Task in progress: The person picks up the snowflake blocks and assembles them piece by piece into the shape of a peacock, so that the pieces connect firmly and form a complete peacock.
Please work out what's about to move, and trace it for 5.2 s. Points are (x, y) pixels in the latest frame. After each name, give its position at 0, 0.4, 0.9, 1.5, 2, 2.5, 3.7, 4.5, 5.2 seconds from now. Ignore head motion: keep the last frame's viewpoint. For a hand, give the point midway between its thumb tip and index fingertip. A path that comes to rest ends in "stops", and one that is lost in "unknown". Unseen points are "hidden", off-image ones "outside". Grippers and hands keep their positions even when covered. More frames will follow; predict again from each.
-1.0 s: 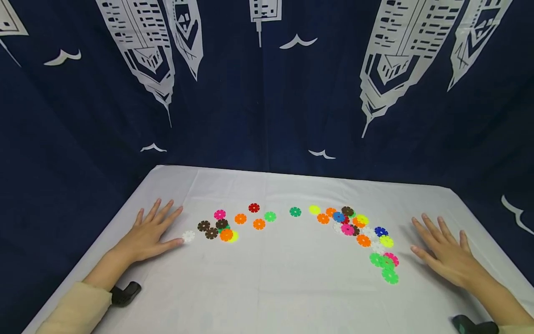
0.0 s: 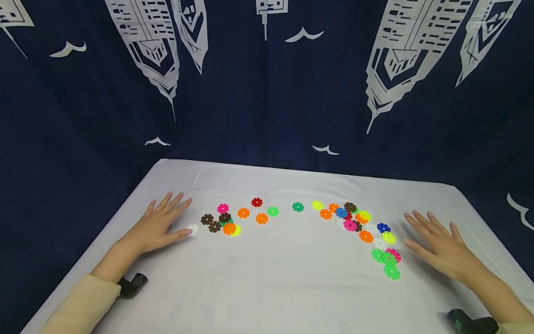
orange snowflake block: (229, 229) (229, 229) (230, 228) (229, 228) (230, 228) (237, 225) (287, 255) (285, 258) (283, 248)
white snowflake block: (340, 223) (340, 223) (340, 223) (340, 223) (339, 224) (337, 226) (300, 256) (296, 261) (290, 257)
left hand: (198, 216) (227, 216) (236, 224) (235, 229) (235, 230) (243, 230) (292, 261) (293, 264) (290, 254)
right hand: (409, 227) (370, 226) (353, 222) (344, 223) (344, 225) (342, 224) (307, 253) (303, 258) (368, 227)

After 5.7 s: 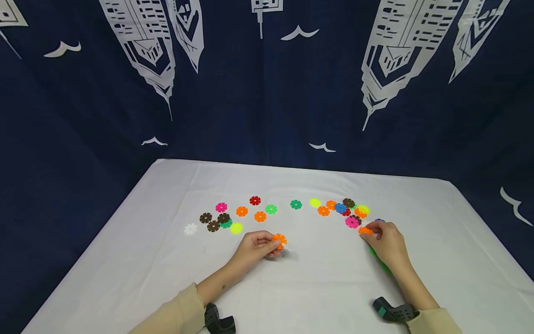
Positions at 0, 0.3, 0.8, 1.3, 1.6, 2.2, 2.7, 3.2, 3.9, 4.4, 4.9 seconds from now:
orange snowflake block: (279, 241) (279, 242) (281, 244) (285, 250) (284, 251) (281, 252) (282, 249) (279, 245) (281, 247) (284, 254) (285, 257)
white snowflake block: (286, 250) (285, 250) (288, 253) (292, 260) (292, 262) (288, 263) (288, 258) (287, 251) (287, 257) (286, 265) (285, 269)
orange snowflake block: (365, 231) (366, 231) (320, 239) (301, 249) (298, 251) (291, 251) (291, 250) (290, 241) (293, 248) (295, 261) (293, 265)
yellow snowflake block: (387, 232) (387, 232) (387, 232) (387, 232) (387, 232) (387, 232) (387, 232) (387, 232) (386, 230) (315, 246) (298, 253)
left hand: (285, 245) (285, 245) (286, 245) (290, 249) (291, 250) (288, 250) (288, 247) (285, 245) (287, 246) (290, 252) (291, 254)
right hand: (371, 232) (371, 230) (327, 238) (307, 249) (305, 253) (299, 255) (300, 253) (391, 227) (395, 228) (324, 246) (307, 255)

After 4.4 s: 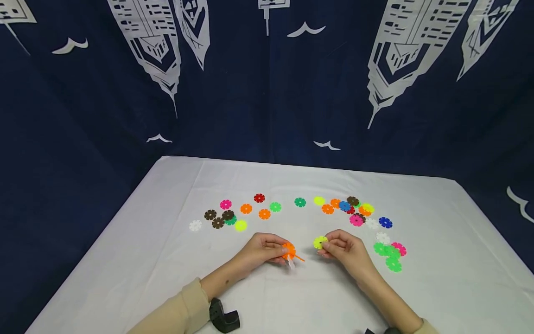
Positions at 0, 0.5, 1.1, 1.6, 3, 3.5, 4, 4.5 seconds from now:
white snowflake block: (290, 262) (290, 266) (287, 267) (287, 266) (284, 259) (281, 265) stops
orange snowflake block: (300, 258) (298, 262) (296, 264) (296, 262) (293, 256) (290, 265) stops
yellow snowflake block: (320, 243) (303, 250) (299, 252) (299, 252) (296, 248) (297, 258) stops
light green snowflake block: (392, 252) (392, 252) (392, 252) (392, 252) (390, 253) (332, 241) (299, 251) (299, 249)
right hand: (329, 243) (311, 252) (308, 257) (305, 255) (395, 252) (341, 239) (308, 250) (308, 250)

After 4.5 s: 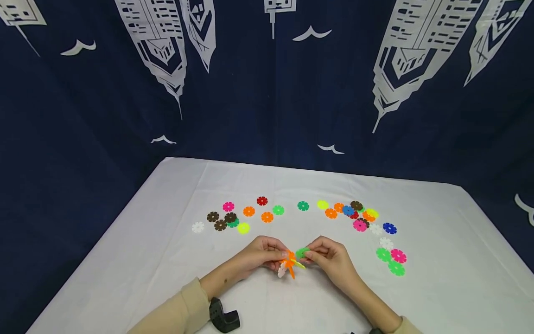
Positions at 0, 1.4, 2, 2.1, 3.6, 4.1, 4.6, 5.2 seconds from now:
orange snowflake block: (290, 259) (285, 244) (289, 253) (290, 254) (287, 245) (284, 239) (279, 241) (282, 248)
white snowflake block: (282, 270) (283, 256) (284, 264) (284, 265) (289, 257) (290, 248) (288, 250) (293, 253)
orange snowflake block: (291, 271) (291, 252) (292, 265) (293, 267) (296, 251) (293, 237) (287, 241) (288, 246)
yellow snowflake block: (300, 265) (293, 243) (298, 260) (299, 261) (296, 240) (288, 229) (282, 233) (281, 239)
light green snowflake block: (302, 253) (289, 234) (298, 250) (299, 251) (288, 236) (280, 229) (274, 231) (274, 240)
pink snowflake block: (399, 255) (399, 255) (386, 246) (364, 243) (279, 238) (274, 236) (268, 237) (269, 248)
light green snowflake block: (397, 268) (397, 268) (397, 268) (397, 268) (397, 268) (397, 268) (392, 269) (352, 257)
left hand: (294, 256) (290, 243) (294, 251) (294, 252) (291, 246) (288, 241) (287, 238) (295, 246)
right hand: (311, 254) (399, 248) (391, 243) (371, 240) (316, 226) (402, 264) (398, 269) (359, 257)

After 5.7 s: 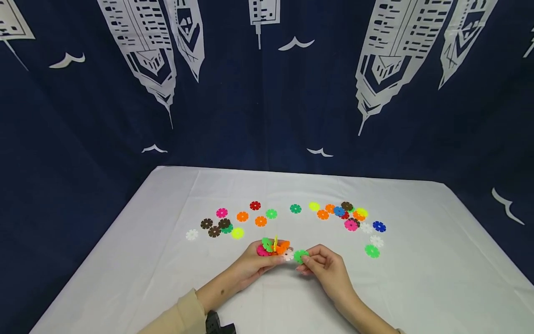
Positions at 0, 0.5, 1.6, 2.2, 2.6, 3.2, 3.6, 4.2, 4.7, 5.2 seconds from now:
white snowflake block: (288, 255) (289, 257) (287, 253) (288, 256) (291, 263) (292, 267) (290, 265) (289, 267) (291, 262) (288, 262)
white snowflake block: (376, 240) (376, 240) (376, 240) (376, 240) (359, 233) (299, 250) (296, 251) (294, 252) (294, 250) (295, 248)
right hand: (308, 257) (308, 257) (331, 252) (387, 243) (363, 235) (306, 249) stops

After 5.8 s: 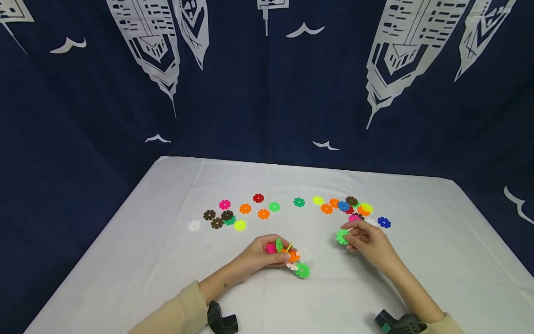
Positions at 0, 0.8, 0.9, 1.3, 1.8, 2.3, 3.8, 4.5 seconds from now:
orange snowflake block: (285, 252) (280, 253) (280, 253) (279, 252) (278, 246) (277, 244) (278, 251) (277, 245)
white snowflake block: (293, 266) (283, 270) (282, 270) (281, 267) (279, 260) (275, 259) (274, 266) (272, 259)
orange snowflake block: (294, 257) (289, 264) (288, 264) (288, 263) (287, 257) (284, 256) (283, 266) (282, 259)
yellow snowflake block: (289, 248) (289, 252) (289, 252) (290, 251) (291, 246) (290, 248) (292, 260) (289, 253)
light green snowflake block: (279, 245) (282, 245) (281, 245) (282, 243) (286, 235) (287, 238) (290, 249) (288, 243)
pink snowflake block: (271, 248) (272, 245) (272, 245) (273, 243) (277, 234) (279, 232) (283, 242) (282, 236)
light green snowflake block: (302, 271) (286, 280) (286, 280) (285, 278) (280, 271) (274, 269) (270, 275) (268, 270)
white snowflake block: (304, 256) (298, 268) (297, 269) (297, 267) (294, 263) (289, 265) (287, 275) (284, 270)
light green snowflake block: (343, 237) (299, 249) (298, 248) (297, 247) (300, 245) (300, 250) (300, 262) (298, 258)
dark blue snowflake block: (384, 222) (384, 222) (384, 222) (384, 222) (384, 222) (386, 221) (297, 244) (297, 240)
left hand: (296, 254) (295, 256) (295, 257) (294, 253) (294, 242) (292, 243) (294, 253) (293, 245)
right hand: (348, 235) (306, 245) (305, 246) (305, 244) (393, 217) (394, 221) (305, 242) (306, 199)

